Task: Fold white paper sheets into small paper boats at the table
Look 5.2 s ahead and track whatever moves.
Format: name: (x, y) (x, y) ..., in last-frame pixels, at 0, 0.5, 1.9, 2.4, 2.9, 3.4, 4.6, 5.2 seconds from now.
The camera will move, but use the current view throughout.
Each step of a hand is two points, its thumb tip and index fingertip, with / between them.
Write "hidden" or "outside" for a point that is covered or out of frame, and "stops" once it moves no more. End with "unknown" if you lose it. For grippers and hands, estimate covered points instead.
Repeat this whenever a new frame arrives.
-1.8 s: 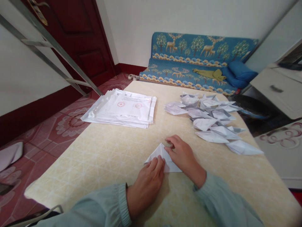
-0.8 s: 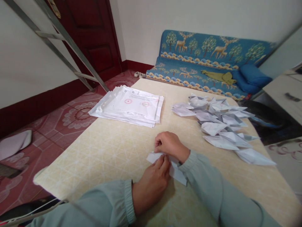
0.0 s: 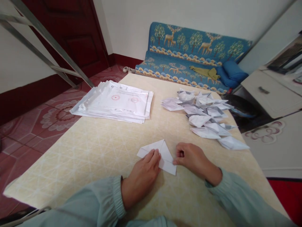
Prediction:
left hand: (158, 169)/(161, 158) (149, 156)/(160, 157) (153, 156)/(157, 157) (153, 150)/(151, 152) (153, 149)/(148, 149) (150, 150)/(148, 147) (149, 144)/(148, 144) (147, 140)/(147, 141)
right hand: (174, 162)/(179, 159) (167, 152)/(168, 151) (179, 159)/(174, 160) (175, 154)/(175, 159) (173, 153)/(176, 156) (175, 153)/(175, 153) (173, 153)/(175, 155) (174, 152)/(176, 155)

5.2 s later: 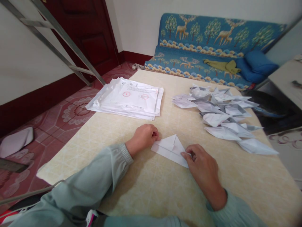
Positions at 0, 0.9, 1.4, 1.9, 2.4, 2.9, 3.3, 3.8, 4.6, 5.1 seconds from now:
folded white paper sheet: (172, 150) (175, 150) (174, 150) (174, 155) (181, 155) (184, 154) (186, 152) (193, 141) (179, 144) (179, 146)
left hand: (158, 138)/(157, 139) (169, 147)/(166, 144) (171, 148)/(168, 144) (171, 151)/(168, 150) (173, 153)/(171, 146) (177, 158)/(180, 160) (169, 143)/(168, 145) (171, 144)/(169, 121) (171, 144)/(172, 147) (168, 144)/(170, 144)
right hand: (185, 152)/(188, 154) (183, 151)/(187, 155) (181, 153)/(187, 151) (173, 155)/(174, 151) (181, 152)/(184, 153) (182, 152)/(185, 153) (189, 155)/(188, 153) (194, 146)/(195, 145) (184, 146)/(185, 139) (191, 150)/(184, 149)

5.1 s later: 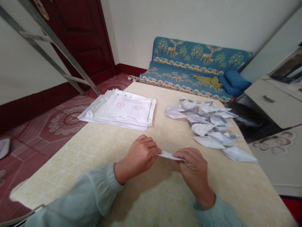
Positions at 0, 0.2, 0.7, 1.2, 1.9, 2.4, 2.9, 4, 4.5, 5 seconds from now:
folded white paper sheet: (169, 156) (168, 155) (164, 156) (167, 147) (164, 151) (164, 148) stops
left hand: (159, 154)/(161, 154) (157, 152)/(158, 153) (159, 155)/(160, 157) (147, 142)/(155, 144) (150, 153)/(154, 154) (152, 145)/(153, 146) (151, 141)/(152, 142) (151, 142)/(151, 143) (151, 143)/(151, 143) (150, 145)/(155, 148)
right hand: (181, 159)/(174, 158) (178, 157)/(176, 158) (173, 156)/(173, 158) (190, 152)/(184, 152) (181, 157)/(174, 160) (176, 152)/(177, 157) (177, 150)/(179, 155) (177, 149)/(180, 154) (177, 148)/(180, 153) (180, 151)/(175, 152)

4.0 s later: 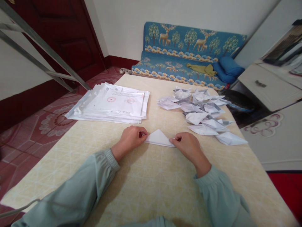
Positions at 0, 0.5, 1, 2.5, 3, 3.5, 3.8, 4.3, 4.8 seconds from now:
folded white paper sheet: (159, 139) (158, 138) (159, 138) (159, 141) (160, 140) (167, 129) (165, 145) (168, 149) (161, 137)
left hand: (146, 135)/(146, 136) (146, 135)/(146, 136) (145, 138)/(150, 140) (147, 137)/(144, 138) (148, 137)/(144, 138) (152, 133)/(152, 130) (158, 143)/(164, 142) (157, 146)/(164, 142) (158, 142)/(158, 145)
right hand: (172, 139)/(176, 144) (172, 139)/(175, 143) (175, 141)/(170, 143) (172, 144)/(173, 145) (167, 145)/(169, 139) (168, 136)/(169, 136) (162, 143)/(163, 144) (162, 145)/(162, 146) (161, 145)/(161, 140)

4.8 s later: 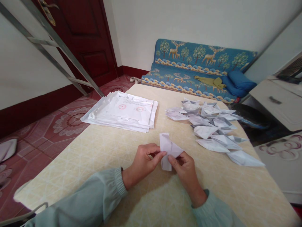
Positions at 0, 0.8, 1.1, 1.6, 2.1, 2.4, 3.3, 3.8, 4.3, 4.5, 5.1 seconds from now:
folded white paper sheet: (169, 149) (167, 152) (167, 150) (169, 154) (169, 156) (161, 148) (160, 150) (160, 152) (160, 150) stops
left hand: (166, 154)/(166, 158) (159, 145)/(156, 147) (155, 145)/(155, 144) (164, 154)/(164, 150) (160, 151)/(162, 152) (151, 148)/(152, 150) (153, 158)/(154, 151) (151, 155)/(152, 155) (152, 152)/(152, 155) (151, 151)/(151, 153) (152, 149)/(152, 149)
right hand: (168, 157)/(168, 152) (171, 156)/(171, 156) (183, 157)/(175, 152) (176, 156)/(176, 157) (172, 156)/(173, 152) (176, 159)/(171, 148) (169, 159)/(169, 161) (175, 162)/(169, 165) (171, 161)/(167, 161) (170, 160)/(167, 160) (170, 157)/(168, 157)

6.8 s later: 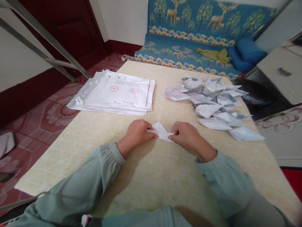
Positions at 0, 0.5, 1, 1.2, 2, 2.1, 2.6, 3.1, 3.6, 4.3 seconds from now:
folded white paper sheet: (160, 132) (161, 132) (154, 130) (154, 130) (157, 130) (157, 130) (158, 130) (159, 130) (163, 124) (165, 123)
left hand: (156, 135)/(152, 131) (157, 136)/(152, 130) (146, 127)/(144, 127) (144, 132)/(142, 128) (143, 129)/(142, 127) (144, 129)/(143, 126) (156, 135)/(154, 130) (159, 136)/(164, 119) (164, 127)/(162, 130) (167, 128)/(164, 125)
right hand: (172, 136)/(175, 135) (171, 135)/(172, 132) (162, 138)/(160, 139) (161, 137)/(160, 138) (162, 135)/(166, 126) (162, 135)/(166, 128) (161, 134)/(164, 135) (164, 132)/(165, 135) (170, 126)/(174, 121) (170, 124)/(171, 132)

